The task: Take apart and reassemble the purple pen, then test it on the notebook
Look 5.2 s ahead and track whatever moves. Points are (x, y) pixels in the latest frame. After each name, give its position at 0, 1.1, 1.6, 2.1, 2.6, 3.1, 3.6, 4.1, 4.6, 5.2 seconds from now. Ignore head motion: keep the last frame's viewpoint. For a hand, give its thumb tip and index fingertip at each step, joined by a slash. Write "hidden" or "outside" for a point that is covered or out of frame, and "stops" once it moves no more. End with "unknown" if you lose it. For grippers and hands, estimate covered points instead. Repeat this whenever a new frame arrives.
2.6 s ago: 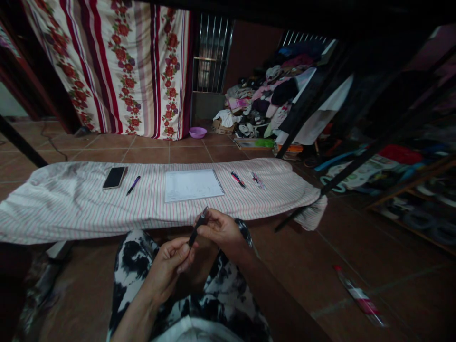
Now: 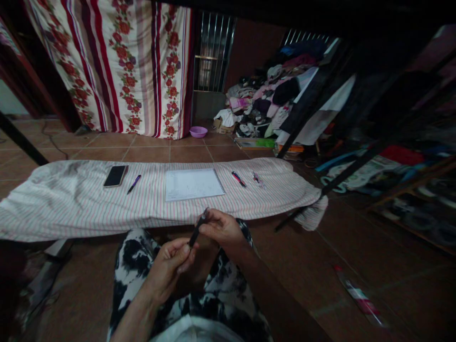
right hand: (197, 228)/(199, 223) (198, 230)/(199, 224) (199, 229)/(201, 225) (199, 230)/(201, 225) (197, 232)/(197, 228) (197, 232)/(198, 227) (198, 232)/(197, 223) (212, 216)/(204, 205) (210, 217)/(204, 214) (214, 220)/(208, 219)

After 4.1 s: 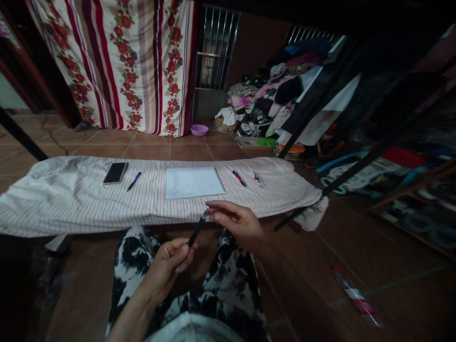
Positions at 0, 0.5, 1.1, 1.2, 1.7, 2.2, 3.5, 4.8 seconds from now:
black pen: (199, 228) (200, 229) (201, 230) (201, 230) (203, 231) (204, 232) (206, 243) (202, 242)
left hand: (193, 246)/(198, 249) (193, 247)/(198, 248) (191, 244)/(197, 243) (190, 245)/(196, 244) (192, 247)/(196, 247) (193, 249)/(196, 247) (181, 261)/(191, 247) (179, 258)/(185, 247)
right hand: (213, 215)/(206, 204) (212, 215)/(205, 213) (216, 219)/(210, 218) (216, 220)/(210, 219) (217, 222)/(211, 221) (217, 223)/(213, 223) (219, 231)/(232, 246) (212, 230)/(214, 236)

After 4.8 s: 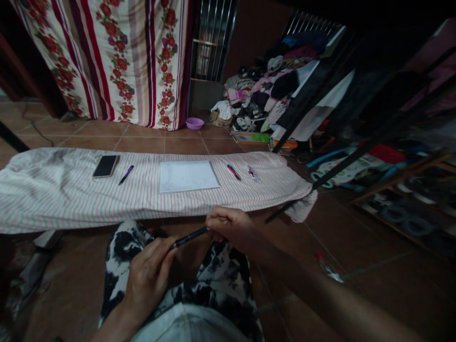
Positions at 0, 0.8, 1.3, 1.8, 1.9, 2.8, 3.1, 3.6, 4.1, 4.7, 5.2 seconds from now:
black pen: (195, 235) (196, 236) (195, 236) (192, 230) (192, 230) (196, 230) (196, 228) (195, 228) (199, 234) (196, 210) (196, 207)
left hand: (172, 251)/(178, 241) (170, 253)/(179, 243) (172, 253)/(181, 244) (177, 246)/(181, 244) (178, 246)/(182, 245) (185, 247)/(189, 244) (184, 246)/(187, 240) (183, 247)/(186, 240) (185, 255)/(190, 245) (190, 225)/(192, 237) (185, 210)/(192, 205)
right hand: (206, 223)/(208, 229) (207, 223)/(218, 238) (205, 219)/(214, 242) (204, 224)/(198, 219) (204, 224)/(198, 220) (207, 220)/(200, 218) (206, 219)/(201, 217) (206, 218)/(201, 216) (213, 220)/(206, 216) (202, 202)/(197, 205) (201, 190)/(203, 190)

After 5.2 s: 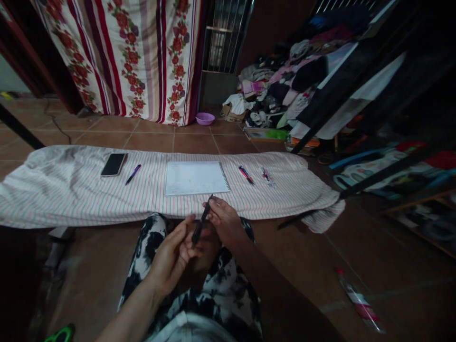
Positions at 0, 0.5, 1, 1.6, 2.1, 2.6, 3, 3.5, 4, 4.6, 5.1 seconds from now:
black pen: (202, 220) (203, 197) (226, 168) (218, 172) (219, 172) (223, 168) (222, 170) (229, 172) (254, 169) (252, 176) (250, 175)
left hand: (190, 224)/(198, 217) (202, 211)/(200, 203) (207, 194)/(212, 191) (205, 193)/(210, 188) (205, 193)/(210, 187) (206, 189)/(209, 185) stops
right hand: (210, 200)/(211, 199) (208, 186)/(202, 183) (218, 166)/(214, 170) (210, 173)/(207, 174) (211, 173)/(209, 176) (219, 168)/(215, 175) (219, 168)/(213, 174) (225, 172)/(219, 175) (251, 174)/(254, 172) (255, 177)/(252, 177) (252, 178)/(252, 176)

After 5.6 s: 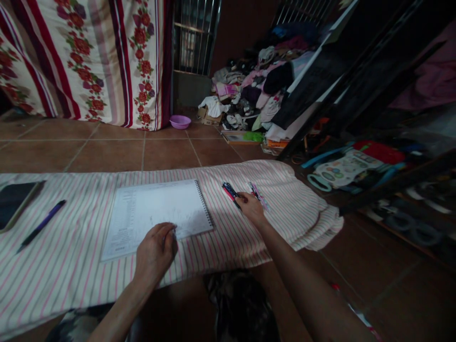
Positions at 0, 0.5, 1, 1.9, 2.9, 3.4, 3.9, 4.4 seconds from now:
left hand: (171, 232)/(175, 227) (171, 233)/(175, 229) (171, 233)/(175, 229) (169, 234)/(174, 228) (110, 235)/(117, 228) (139, 235)/(146, 228) (161, 230)/(165, 224) (161, 230)/(166, 225)
right hand: (238, 198)/(237, 195) (238, 199)/(235, 195) (239, 198)/(236, 195) (229, 206)/(226, 199) (177, 229)/(172, 220) (255, 217)/(250, 213) (241, 204)/(239, 202) (245, 205)/(243, 199)

